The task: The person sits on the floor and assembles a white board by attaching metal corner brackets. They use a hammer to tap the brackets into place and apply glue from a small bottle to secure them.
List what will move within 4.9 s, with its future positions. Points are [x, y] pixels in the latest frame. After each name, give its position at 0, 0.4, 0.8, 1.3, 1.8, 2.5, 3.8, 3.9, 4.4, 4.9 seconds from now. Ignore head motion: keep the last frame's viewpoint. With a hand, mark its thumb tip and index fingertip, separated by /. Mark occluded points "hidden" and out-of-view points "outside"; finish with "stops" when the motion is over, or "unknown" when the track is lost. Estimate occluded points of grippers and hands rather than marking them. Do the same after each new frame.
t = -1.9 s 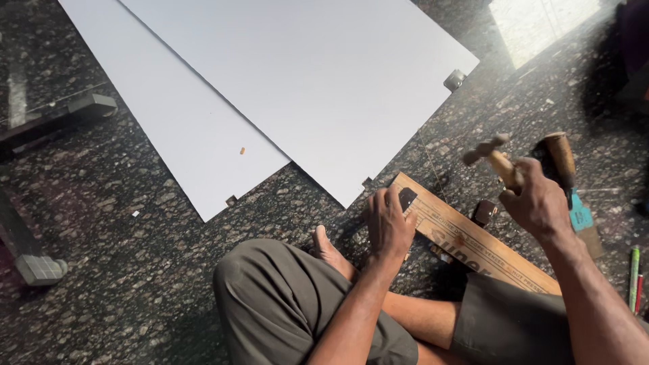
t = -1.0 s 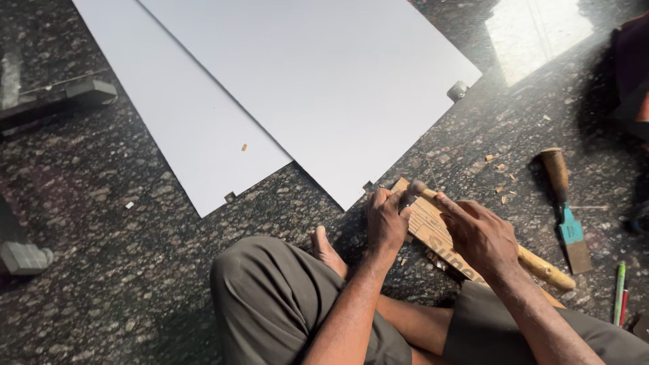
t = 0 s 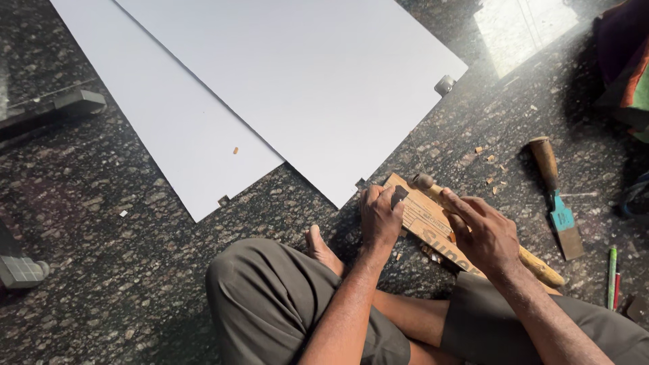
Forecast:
wooden-handled hammer: [482, 226] [483, 230] [493, 244] [474, 241] [484, 236] [509, 216] stops
dark metal corner bracket: [399, 195] [399, 195] [402, 192] [402, 193] [405, 194] [414, 204] hidden hidden hidden hidden
white notched board: [296, 63] [296, 63] [296, 63] [296, 63] [296, 63] [296, 56] [322, 77] [320, 82] [323, 82] [327, 82]
left hand: [402, 203]/[393, 190] [408, 202]/[393, 187] [399, 187]/[389, 188] [403, 185]/[392, 179] [405, 186]/[392, 177] [382, 184]/[378, 185] [367, 160]/[367, 155] [370, 179]/[370, 174] unknown
right hand: [447, 215]/[445, 192] [445, 215]/[439, 191] [451, 232]/[444, 206] [443, 232]/[434, 205] [454, 223]/[445, 199] [423, 200]/[417, 191] [413, 176]/[409, 171] [411, 181]/[408, 175] [366, 121]/[371, 107] unknown

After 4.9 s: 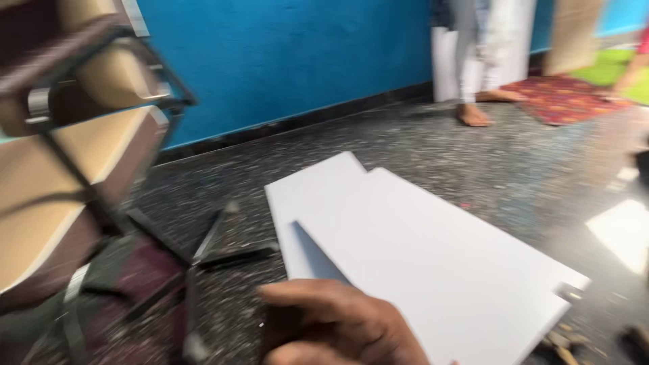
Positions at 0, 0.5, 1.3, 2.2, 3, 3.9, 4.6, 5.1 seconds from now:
right hand: [309, 343]/[288, 296] outside outside outside outside outside outside outside

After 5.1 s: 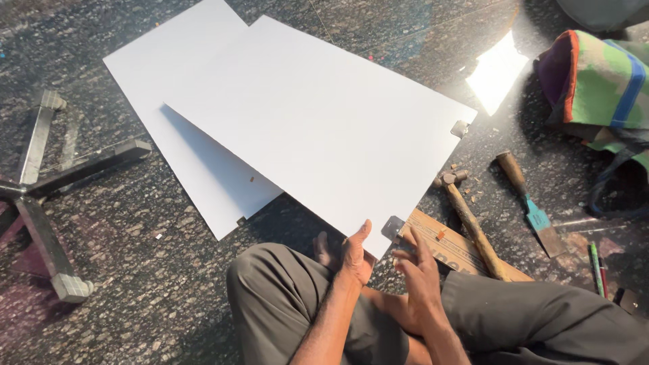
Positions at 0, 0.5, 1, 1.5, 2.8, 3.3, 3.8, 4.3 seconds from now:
wooden-handled hammer: [471, 223] [471, 223] [471, 217] hidden [444, 147] [444, 147] [518, 207] [523, 196]
dark metal corner bracket: [393, 228] [402, 248] [415, 212] [396, 202] [389, 155] [394, 172] [401, 203] [394, 203]
white notched board: [319, 125] [316, 154] [316, 126] [305, 122] [307, 96] [307, 108] [304, 126] [289, 120]
printed wooden plank: [462, 253] [462, 253] [462, 253] [480, 273] hidden [341, 175] [360, 146] [360, 146]
left hand: [367, 221]/[377, 218] [372, 246]/[378, 236] [382, 218]/[386, 209] [360, 211]/[367, 206] [347, 175]/[353, 165] [362, 191]/[365, 184] [375, 210]/[380, 206] [369, 225]/[385, 228]
right hand: [406, 267]/[402, 248] [410, 219]/[404, 209] [464, 236]/[467, 232] [392, 242]/[411, 210] [361, 117]/[361, 115] [376, 151]/[384, 134] [473, 197]/[478, 189] [566, 309]/[557, 296]

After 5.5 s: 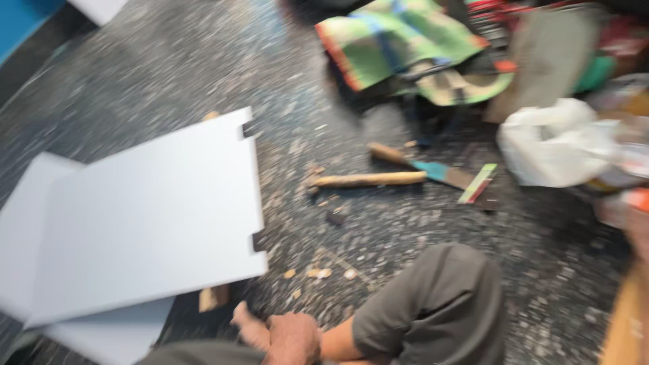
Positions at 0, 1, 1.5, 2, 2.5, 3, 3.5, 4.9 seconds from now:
dark metal corner bracket: [259, 241] [259, 241] [259, 241] [259, 241] [259, 241] [259, 241] [259, 241] [294, 234]
small white glue bottle: [627, 208] [346, 170] [338, 192] [339, 188] [338, 192] [340, 191] [324, 187] [325, 186]
orange bottle cap: [640, 200] [337, 163] [325, 187] [331, 184] [332, 187] [363, 173] [385, 194] [385, 194]
left hand: [327, 333]/[314, 327] [337, 249]/[326, 238] [349, 192]/[328, 176] [349, 190]/[323, 171] [347, 190]/[324, 176] [353, 197]/[325, 173] [329, 200]/[304, 190] [273, 259]/[286, 257]
right hand: [580, 201]/[607, 189] [340, 179]/[342, 155] [331, 203]/[336, 181] [338, 197]/[348, 172] [334, 203]/[351, 181] [364, 179]/[371, 176] [381, 176]/[394, 179] [305, 226]/[308, 225]

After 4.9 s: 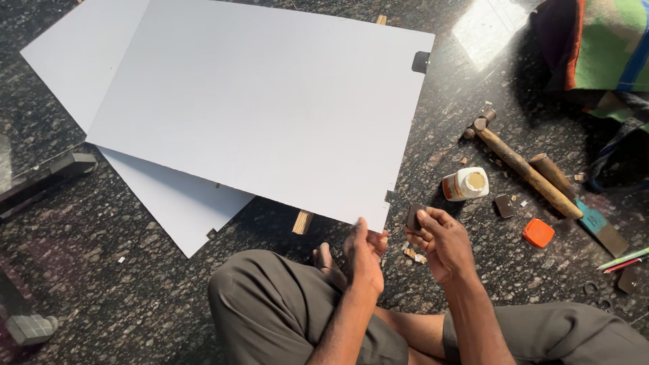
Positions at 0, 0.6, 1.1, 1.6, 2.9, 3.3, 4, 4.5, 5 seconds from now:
wooden-handled hammer: [525, 169] [525, 169] [525, 169] [525, 169] [525, 169] [525, 169] [563, 180] [575, 224] [561, 214]
dark metal corner bracket: [416, 217] [395, 198] [401, 199] [403, 217] [398, 198] [409, 223] [447, 206] [458, 199] [454, 199]
left hand: [359, 219]/[367, 223] [356, 215]/[360, 212] [357, 215]/[362, 210] [356, 215]/[364, 209] [355, 216]/[363, 211] [385, 241]/[392, 239] [451, 217]/[436, 191] [460, 212]/[449, 191] [459, 207]/[447, 191]
right hand: [423, 212]/[419, 210] [402, 194]/[403, 195] [406, 199]/[407, 199] [403, 213]/[403, 211] [400, 199]/[400, 196] [449, 213]/[452, 218] [527, 173]/[537, 166] [539, 240]/[533, 213] [514, 224]/[509, 200]

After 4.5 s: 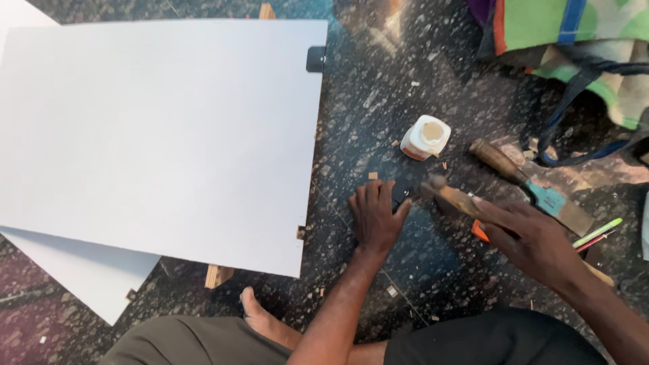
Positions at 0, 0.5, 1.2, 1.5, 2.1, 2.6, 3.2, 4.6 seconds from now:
wooden-handled hammer: [512, 226] [497, 220] [498, 218] [496, 217] [507, 234] [498, 234] [500, 269] [525, 351]
small white glue bottle: [425, 138] [425, 138] [425, 138] [425, 138] [425, 138] [425, 138] [429, 136] [370, 286]
left hand: [408, 206]/[391, 185] [406, 201]/[391, 185] [408, 198]/[391, 185] [409, 198]/[391, 184] [404, 187]/[402, 175] [404, 188]/[402, 177] [433, 171]/[406, 108] [386, 255]/[379, 238]
right hand: [490, 232]/[481, 200] [460, 219]/[452, 191] [461, 217]/[449, 190] [459, 217]/[446, 190] [472, 235]/[463, 210] [462, 236]/[448, 209] [478, 263]/[466, 246] [418, 287]/[398, 244]

